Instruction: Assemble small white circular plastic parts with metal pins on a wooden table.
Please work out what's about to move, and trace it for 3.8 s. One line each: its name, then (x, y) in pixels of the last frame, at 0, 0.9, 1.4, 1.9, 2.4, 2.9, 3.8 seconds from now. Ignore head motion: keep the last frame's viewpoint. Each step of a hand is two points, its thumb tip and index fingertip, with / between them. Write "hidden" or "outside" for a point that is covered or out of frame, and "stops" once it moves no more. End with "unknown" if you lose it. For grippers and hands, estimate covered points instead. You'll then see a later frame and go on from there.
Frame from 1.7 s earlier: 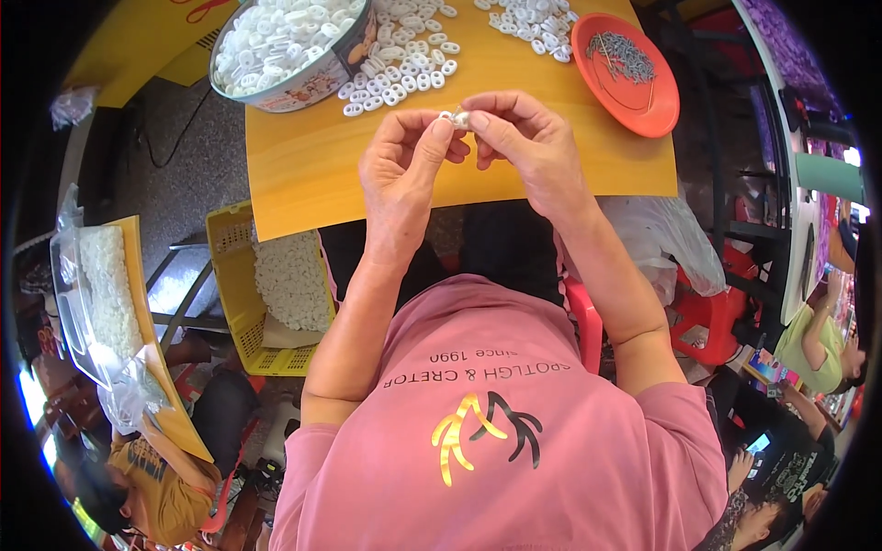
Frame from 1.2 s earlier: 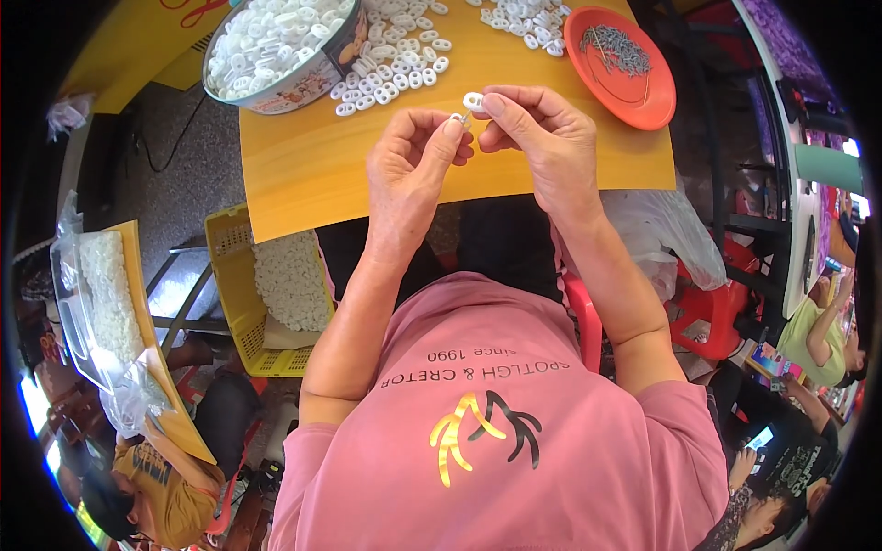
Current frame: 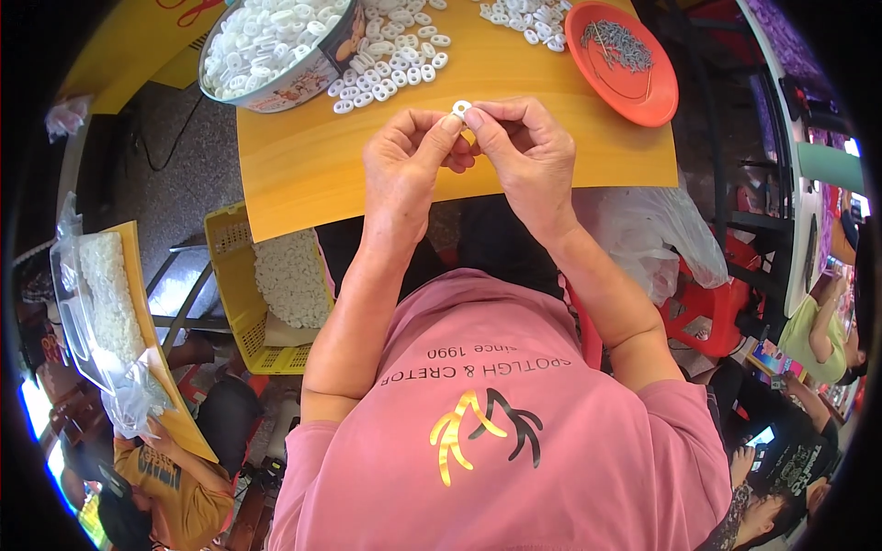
white oval two-hole plastic shell: (462, 107) (423, 134) (211, 233) hidden hidden hidden hidden
small white plastic insert: hidden hidden hidden (469, 45) (496, 82) (515, 105) (515, 115)
left hand: (456, 118)/(457, 124) (434, 141)/(442, 127) (222, 227)/(210, 221) (238, 248)/(208, 240) (468, 117)/(468, 92) (505, 117)/(507, 105) (510, 119)/(507, 112)
right hand: (476, 118)/(478, 112) (452, 131)/(449, 91) (502, 25)/(500, 19) (480, 54)/(483, 48) (506, 78)/(499, 73) (539, 106)/(528, 96) (607, 80)/(602, 73)

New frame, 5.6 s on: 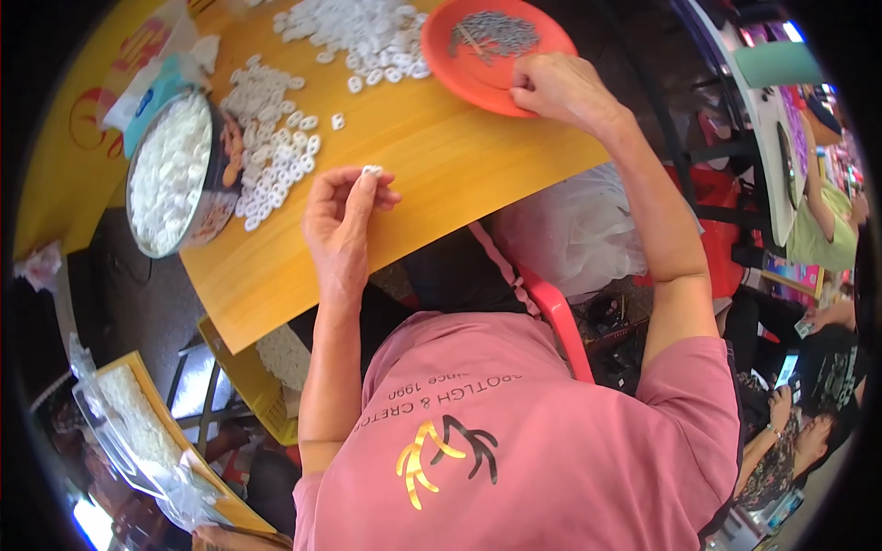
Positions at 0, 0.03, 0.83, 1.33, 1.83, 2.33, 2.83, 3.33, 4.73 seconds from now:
small white plastic insert: (372, 169) (372, 169) (359, 193) (356, 200) (362, 191) (363, 190) (351, 197) (327, 197) (333, 188)
small metal pin: hidden hidden (367, 185) (363, 198) hidden hidden hidden (334, 192) (341, 183)
left hand: (367, 177)/(366, 171) (366, 175)/(365, 170) (351, 200)/(358, 196) (352, 205)/(359, 201) (365, 195)/(367, 191) (361, 196)/(366, 192) (349, 202)/(356, 200) (326, 203)/(332, 199) (330, 191)/(336, 191)
right hand: (519, 90)/(530, 88) (522, 89)/(532, 87) (376, 169)/(367, 168) (364, 184)/(364, 183) (372, 179)/(376, 181) (373, 184)/(379, 180) (361, 190)/(367, 185) (338, 175)/(339, 168) (351, 154)/(342, 149)

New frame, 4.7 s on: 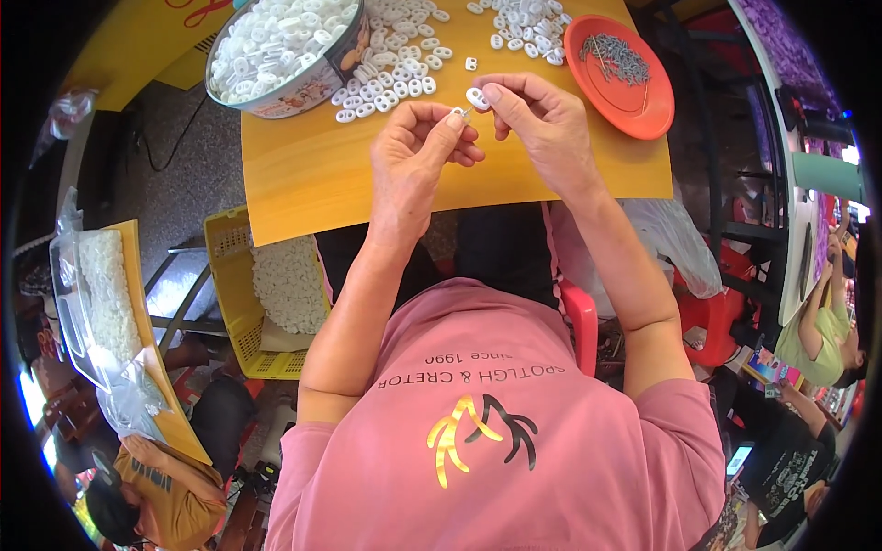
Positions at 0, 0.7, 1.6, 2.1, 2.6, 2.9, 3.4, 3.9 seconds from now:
small white plastic insert: (471, 63) (471, 63) (471, 63) (471, 63) (471, 63) (468, 63) (479, 105) (548, 126)
white oval two-hole plastic shell: (478, 98) (469, 105) (466, 119) (422, 149) (209, 254) hidden hidden hidden
left hand: (456, 114)/(456, 118) (458, 112)/(459, 116) (459, 135)/(455, 114) (434, 159)/(449, 138) (222, 247)/(210, 238) (244, 290)/(216, 291) (413, 151)/(416, 131) (528, 130)/(532, 127)
right hand: (493, 91)/(479, 84) (485, 109)/(477, 95) (488, 117)/(470, 95) (447, 145)/(443, 94) (491, 67)/(492, 61) (472, 69)/(481, 63) (485, 111)/(485, 102) (561, 139)/(560, 129)

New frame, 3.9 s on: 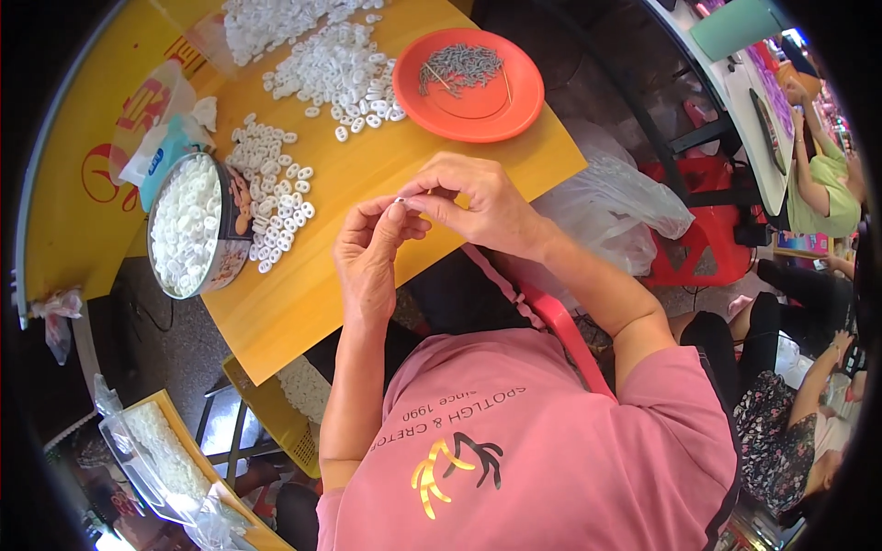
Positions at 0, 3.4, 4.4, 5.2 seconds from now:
small white plastic insert: (400, 201) (404, 199) (364, 221) (350, 230)
small metal pin: hidden (482, 82) (376, 208) (369, 216)
left hand: (395, 208)/(400, 199) (402, 207)/(402, 197) (368, 220)/(374, 216) (359, 228)/(364, 221)
right hand: (421, 200)/(418, 191) (493, 85)/(488, 76) (384, 201)/(375, 197) (375, 209)/(371, 205)

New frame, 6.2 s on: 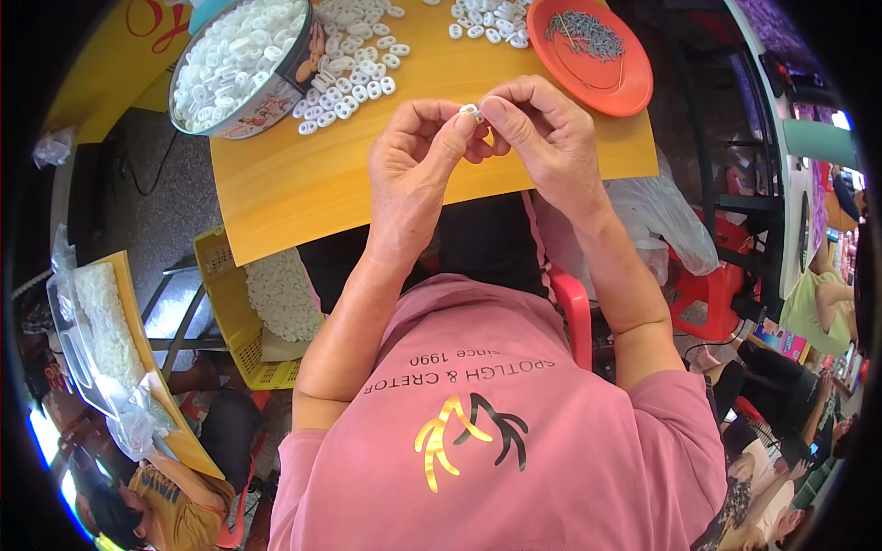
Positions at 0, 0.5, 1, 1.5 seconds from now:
small white plastic insert: (470, 110) (461, 108) (458, 113) (451, 119)
left hand: (466, 117)/(467, 116) (459, 114)/(459, 114) (455, 117)/(456, 119) (452, 124)/(451, 127)
right hand: (493, 108)/(487, 108) (481, 106)/(479, 102) (482, 110)/(487, 102) (464, 116)/(470, 116)

